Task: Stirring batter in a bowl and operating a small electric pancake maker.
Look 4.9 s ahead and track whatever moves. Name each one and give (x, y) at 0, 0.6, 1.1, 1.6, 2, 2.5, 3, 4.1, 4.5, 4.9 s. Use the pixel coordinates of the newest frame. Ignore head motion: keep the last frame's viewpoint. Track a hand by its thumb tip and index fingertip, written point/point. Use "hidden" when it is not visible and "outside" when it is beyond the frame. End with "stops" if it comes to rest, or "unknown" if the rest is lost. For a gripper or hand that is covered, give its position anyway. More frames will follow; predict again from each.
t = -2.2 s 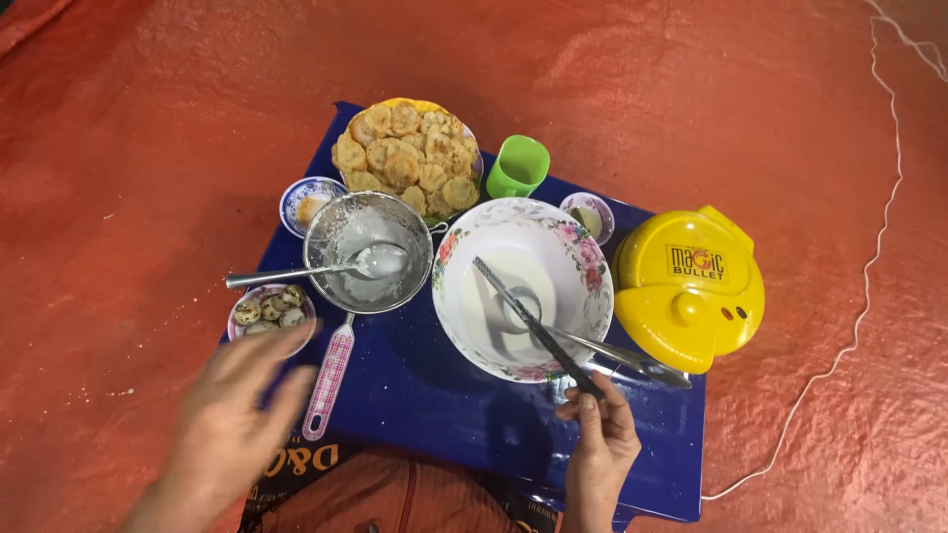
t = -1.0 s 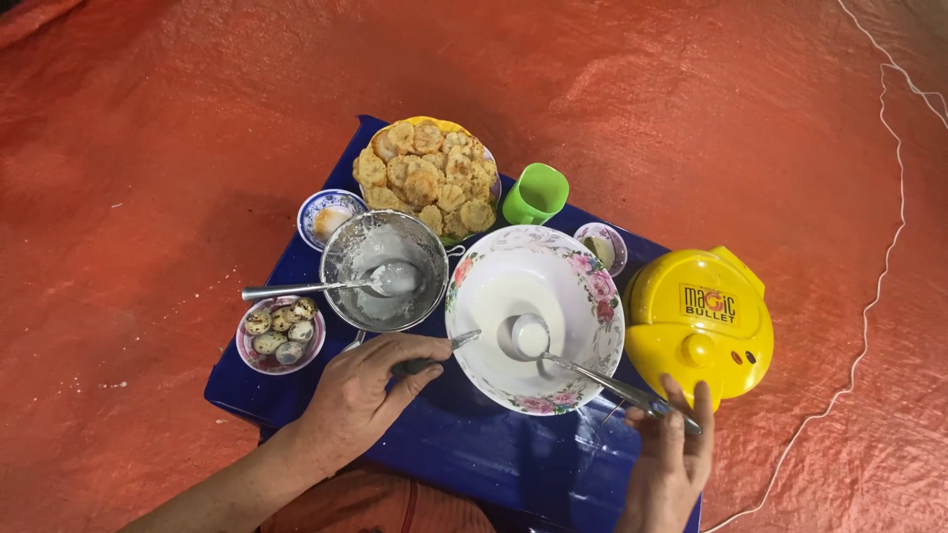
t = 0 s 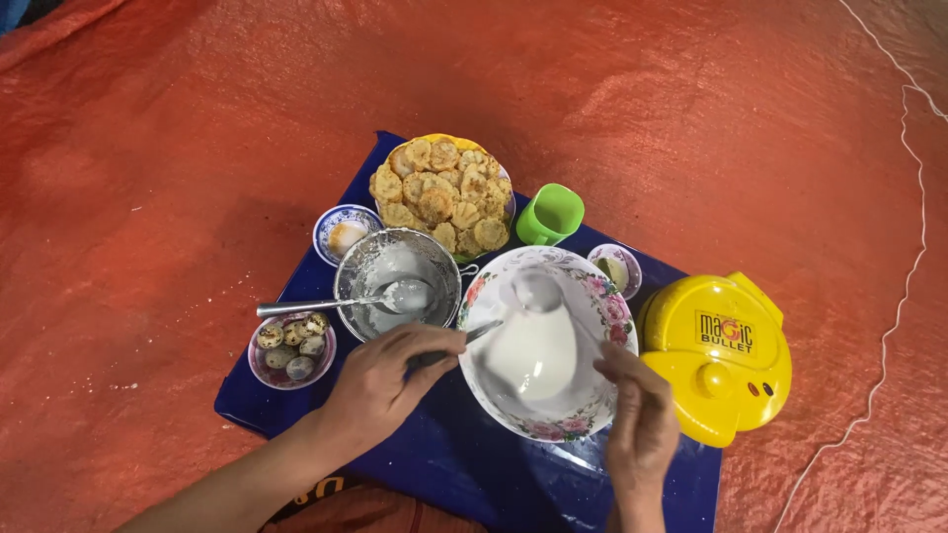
black-handled fork: (456, 343) (476, 333) (448, 343) (453, 339) (457, 336) (456, 356) (444, 354) (456, 363) (442, 365) (447, 377)
metal ladle: (590, 343) (608, 401) (609, 354) (595, 338) (585, 396) (590, 362) (587, 396) (603, 386) (589, 367) (581, 374)
left hand: (453, 361)/(461, 346) (476, 358)/(489, 339) (440, 354)/(449, 342) (451, 355)/(460, 339) (455, 359)/(461, 340) (441, 357)/(450, 345) (431, 361)/(437, 345) (440, 386)/(453, 368) (426, 386)/(437, 371) (430, 395)/(441, 380)
right hand: (625, 384)/(617, 363) (672, 410)/(667, 390) (651, 395)/(651, 377) (618, 386)/(603, 371) (666, 400)/(646, 386) (623, 418)/(611, 391) (660, 452)/(649, 433) (637, 444)/(621, 419) (623, 422)/(610, 397) (607, 431)/(616, 404)

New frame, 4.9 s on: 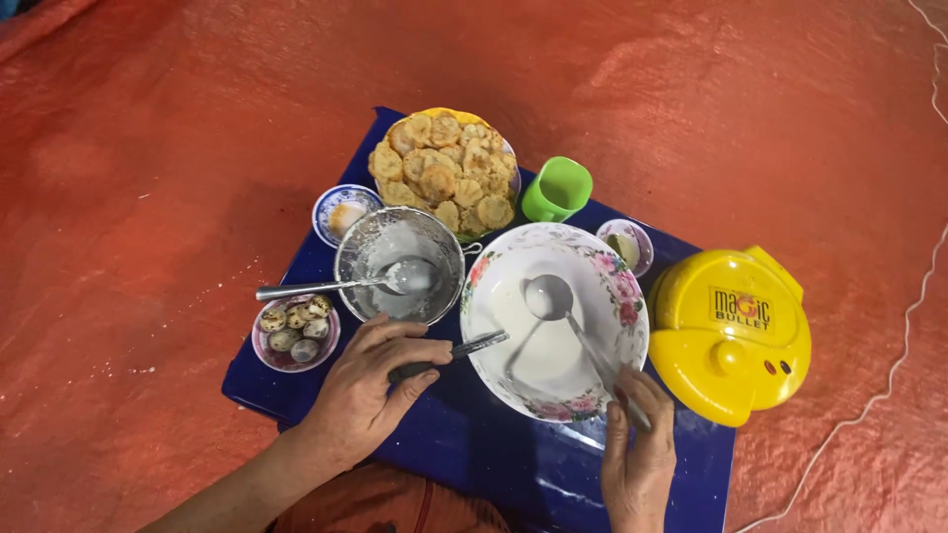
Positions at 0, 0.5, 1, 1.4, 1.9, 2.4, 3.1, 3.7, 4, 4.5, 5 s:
black-handled fork: (450, 354) (445, 359) (447, 354) (447, 370) (442, 333) (441, 336) (435, 321) (436, 325) (434, 326) (444, 348) (445, 328)
metal ladle: (590, 351) (578, 362) (581, 385) (565, 343) (572, 375) (575, 335) (575, 346) (616, 338) (618, 366) (615, 348) (612, 333)
left hand: (434, 372)/(444, 357) (438, 385)/(442, 368) (438, 382)/(443, 368) (431, 389)/(440, 372) (434, 364)/(441, 350) (424, 355)/(432, 340) (418, 354)/(418, 329) (417, 345)/(423, 324) (411, 343)/(422, 326) (424, 357)/(434, 342) (429, 341)/(436, 327)
right hand: (616, 408)/(626, 380) (611, 414)/(613, 395) (633, 431)/(631, 419) (601, 388)/(602, 380) (635, 421)/(638, 404) (619, 381)/(621, 370) (651, 384)/(651, 373) (651, 390)/(660, 384) (665, 420)/(666, 412) (646, 387)/(650, 383) (647, 364)/(653, 357)

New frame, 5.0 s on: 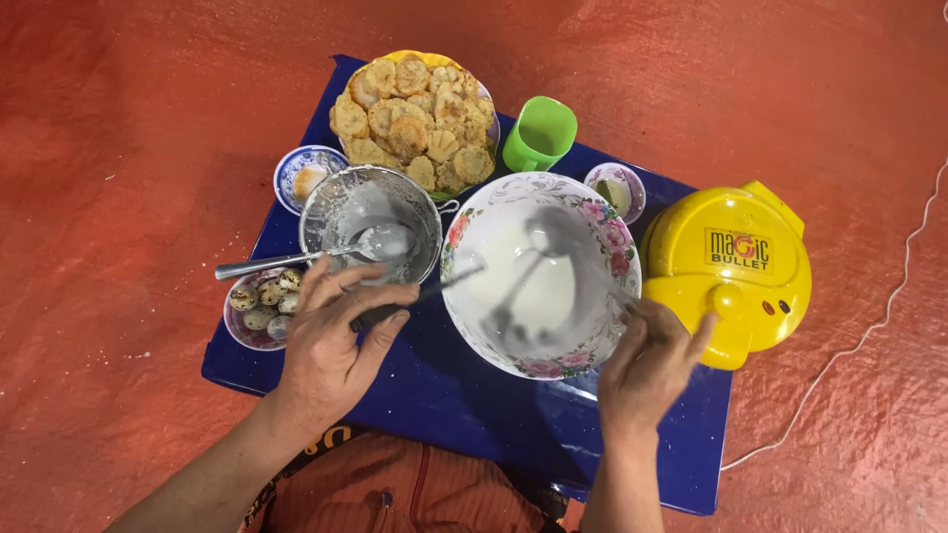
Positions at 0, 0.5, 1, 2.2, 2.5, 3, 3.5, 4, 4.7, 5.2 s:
black-handled fork: (419, 296) (445, 251) (523, 192) (455, 264) (431, 289) (440, 342) (426, 324) (447, 347) (439, 336) (440, 323)
metal ladle: (603, 286) (631, 313) (620, 328) (596, 294) (624, 316) (589, 289) (579, 326) (611, 325) (617, 350) (595, 373)
left hand: (403, 311)/(410, 295) (435, 260)/(447, 244) (512, 163)/(511, 172) (453, 267)/(460, 264) (421, 308)/(441, 288) (436, 382)/(444, 373) (427, 364)/(435, 351) (449, 407)/(452, 383) (419, 367)/(433, 353) (424, 360)/(437, 349)
right hand: (640, 316)/(646, 308) (692, 363)/(701, 354) (660, 375)/(657, 351) (626, 343)/(625, 328) (666, 348)/(670, 329) (622, 332)/(617, 320) (640, 358)/(634, 342) (653, 369)/(655, 358) (667, 391)/(669, 391) (651, 404)/(623, 390)

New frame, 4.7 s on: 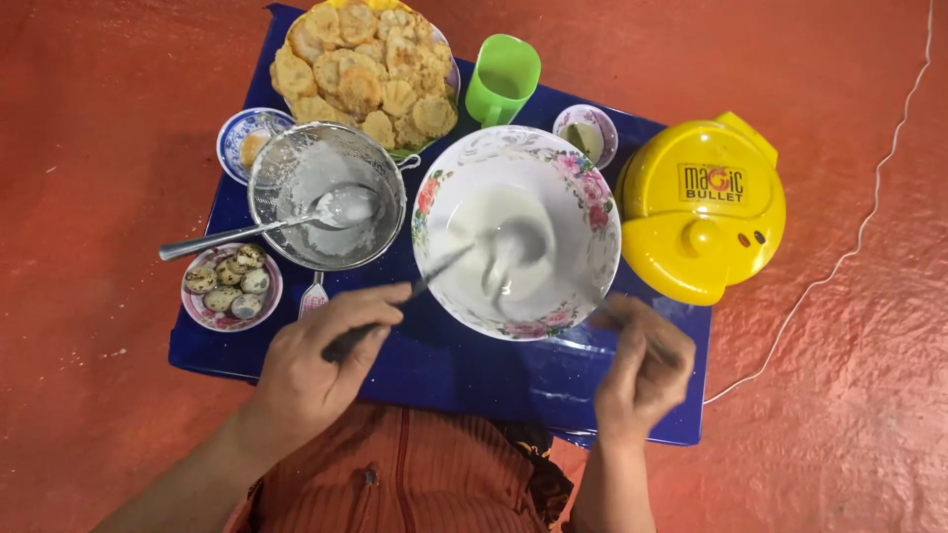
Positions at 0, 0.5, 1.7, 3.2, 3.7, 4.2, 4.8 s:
black-handled fork: (403, 299) (404, 286) (380, 260) (435, 266) (430, 241) (402, 244) (366, 234)
metal ladle: (590, 296) (569, 322) (578, 251) (523, 260) (571, 282) (539, 241) (558, 266)
left hand: (385, 333)/(398, 317) (391, 325)/(402, 313) (370, 286)/(382, 276) (446, 275)/(444, 261) (444, 249)/(443, 241) (419, 248)/(429, 244) (369, 242)/(384, 228)
right hand: (640, 331)/(643, 331) (627, 346)/(598, 336) (631, 272)/(632, 268) (581, 297)/(574, 291) (606, 308)/(594, 299) (576, 273)/(565, 269) (628, 303)/(636, 299)

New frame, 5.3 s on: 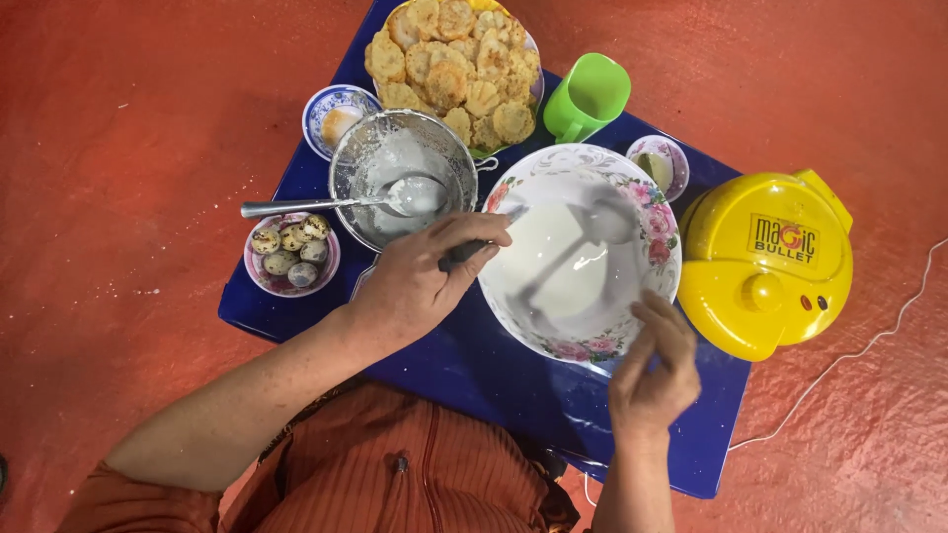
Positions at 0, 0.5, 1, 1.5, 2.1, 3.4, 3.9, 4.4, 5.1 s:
black-handled fork: (484, 237) (482, 270) (518, 288) (494, 242) (477, 282) (474, 299) (470, 288) stops
metal ladle: (638, 281) (638, 329) (650, 293) (619, 283) (659, 309) (608, 294) (633, 276) (633, 335) (648, 312)
left hand: (493, 254)/(503, 240) (484, 279)/(495, 266) (518, 296)/(537, 293) (497, 261)/(514, 251) (480, 283)/(496, 280) (467, 311)/(487, 304) (467, 300)/(487, 289) (467, 308)/(480, 300) (466, 319)/(478, 310)
right hand: (657, 324)/(638, 313) (687, 359)/(694, 357) (698, 387)/(677, 399) (654, 335)/(646, 325) (728, 376)/(725, 358) (664, 346)/(653, 337) (668, 327)/(660, 312) (677, 375)/(671, 359) (676, 352)/(663, 329)

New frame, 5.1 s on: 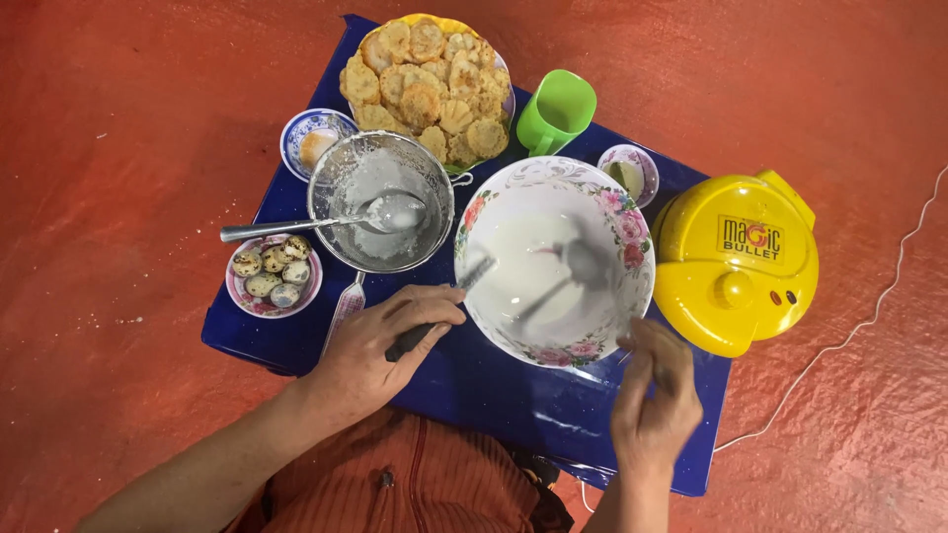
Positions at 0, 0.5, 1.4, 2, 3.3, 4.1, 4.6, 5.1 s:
black-handled fork: (444, 305) (449, 318) (447, 312) (460, 324) (447, 286) (451, 281) (456, 295) (464, 311)
metal ladle: (622, 314) (580, 271) (575, 287) (613, 282) (596, 344) (601, 343) (607, 282) (641, 301)
left hand: (446, 330)/(457, 320) (452, 330)/(470, 321) (448, 322)/(465, 316) (467, 330)/(483, 324) (449, 304)/(455, 289) (448, 298)/(460, 283) (454, 302)/(465, 290) (463, 320)/(475, 308)
right hand: (650, 351)/(637, 330) (617, 309)/(605, 296) (628, 325)/(623, 310) (642, 317)/(632, 305) (658, 380)/(656, 366) (667, 378)/(657, 369) (643, 316)/(635, 308) (682, 336)/(680, 325)

